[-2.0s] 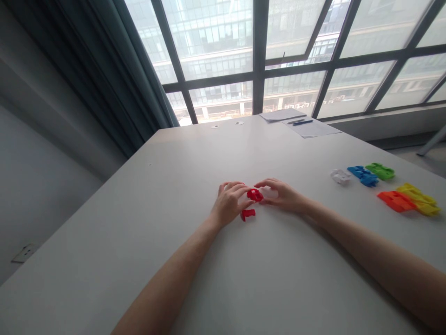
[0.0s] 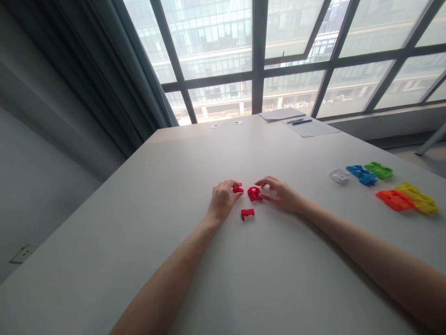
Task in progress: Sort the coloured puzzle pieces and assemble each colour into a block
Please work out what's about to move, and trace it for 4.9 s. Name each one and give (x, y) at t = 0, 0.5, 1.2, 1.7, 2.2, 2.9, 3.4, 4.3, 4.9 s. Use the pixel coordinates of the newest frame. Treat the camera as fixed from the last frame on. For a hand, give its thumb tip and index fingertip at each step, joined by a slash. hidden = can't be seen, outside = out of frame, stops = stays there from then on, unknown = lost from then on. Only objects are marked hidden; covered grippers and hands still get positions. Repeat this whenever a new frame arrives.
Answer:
red puzzle piece: (238, 189) (254, 190) (254, 188) (251, 187) (236, 185) stops
red arched puzzle piece: (254, 191) hidden hidden (255, 193) (254, 191) (258, 188) (260, 188) (263, 187) (257, 192)
left hand: (241, 192)/(240, 189) (252, 195)/(255, 195) (252, 194)/(250, 183) (248, 192)/(246, 185) (237, 190)/(234, 184) (237, 191)/(236, 185) (240, 188)/(242, 183) (251, 199)/(258, 200) (251, 199)/(257, 199)
right hand: (260, 194)/(256, 188) (265, 186)/(255, 182) (261, 187)/(261, 186) (261, 187)/(257, 187) (260, 188)/(255, 188) (264, 186)/(259, 187) (262, 187)/(256, 188) (263, 185)/(259, 181) (263, 188)/(257, 190)

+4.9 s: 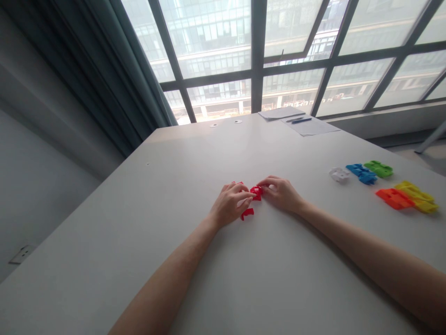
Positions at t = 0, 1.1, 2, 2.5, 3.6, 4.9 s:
right hand: (262, 188)/(257, 189) (259, 189)/(255, 188) (264, 187)/(257, 185) (264, 186)/(258, 183) (262, 189)/(256, 183) (255, 200)/(254, 191)

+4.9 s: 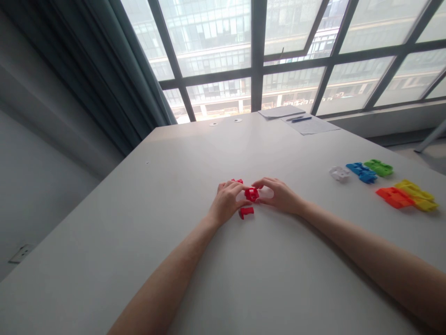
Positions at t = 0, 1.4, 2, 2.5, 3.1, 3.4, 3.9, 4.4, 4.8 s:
red puzzle piece: (238, 181) hidden (241, 186) (244, 187) (246, 189) (247, 189) (243, 188) (238, 189) (237, 189)
left hand: (251, 200)/(251, 191) (249, 197)/(248, 184) (239, 190)/(242, 181) (240, 191)/(244, 183) (243, 192)/(246, 186) (243, 193)/(248, 186) (243, 193)/(245, 187) (240, 191)/(239, 189) (240, 191)/(237, 191)

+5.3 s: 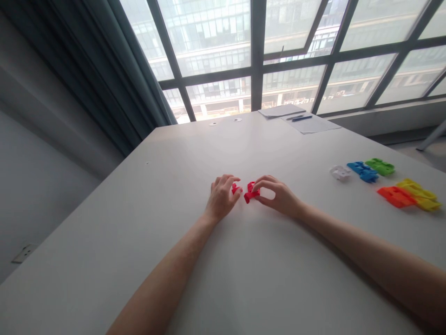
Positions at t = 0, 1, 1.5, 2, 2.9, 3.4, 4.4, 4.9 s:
red puzzle piece: (236, 189) (236, 189) (236, 189) (236, 189) (236, 189) (236, 188) (250, 188) (250, 190)
red L-shaped puzzle piece: (251, 195) (254, 183) stops
left hand: (239, 189)/(240, 182) (251, 197)/(250, 181) (250, 197)/(248, 179) (251, 198)/(250, 181) (247, 195)/(248, 180) (234, 193)/(237, 184) (256, 199)/(248, 188) (251, 197)/(246, 196)
right hand: (255, 196)/(253, 195) (260, 182)/(253, 182) (257, 186)/(251, 181) (257, 197)/(251, 182) (259, 200)/(253, 181) (265, 185)/(258, 177) (256, 194)/(254, 190) (254, 196)/(254, 190)

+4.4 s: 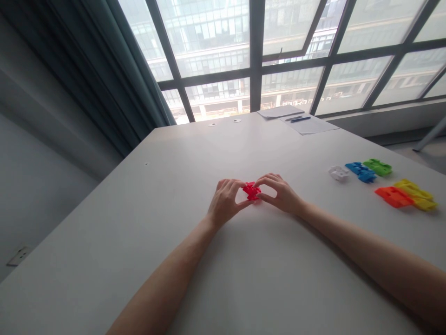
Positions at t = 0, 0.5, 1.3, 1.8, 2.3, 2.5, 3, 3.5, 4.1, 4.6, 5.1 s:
red puzzle piece: (249, 189) (250, 191) (254, 193) (265, 199) (263, 199) (264, 199) (262, 199) stops
left hand: (255, 200)/(248, 189) (251, 197)/(245, 196) (252, 197)/(250, 197) (249, 200)/(256, 185) (250, 200)/(257, 192) (250, 201)/(257, 192) (239, 190)/(244, 180) (232, 197)/(239, 188) (225, 203)/(231, 193) stops
right hand: (256, 195)/(254, 191) (254, 196)/(253, 191) (259, 198)/(258, 194) (272, 202)/(269, 198) (269, 205)/(267, 196) (269, 206)/(266, 196) (269, 182)/(266, 181) (272, 182)/(269, 185) (271, 184)/(267, 185) (270, 184)/(266, 184) (256, 205)/(246, 181)

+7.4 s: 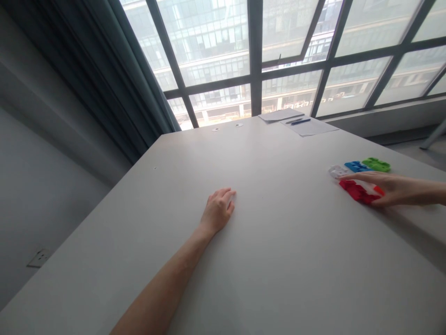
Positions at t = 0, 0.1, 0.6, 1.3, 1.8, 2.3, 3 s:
right hand: (367, 200)/(342, 179) (369, 199)/(342, 178) (264, 200)/(254, 192) (263, 194)/(256, 189) stops

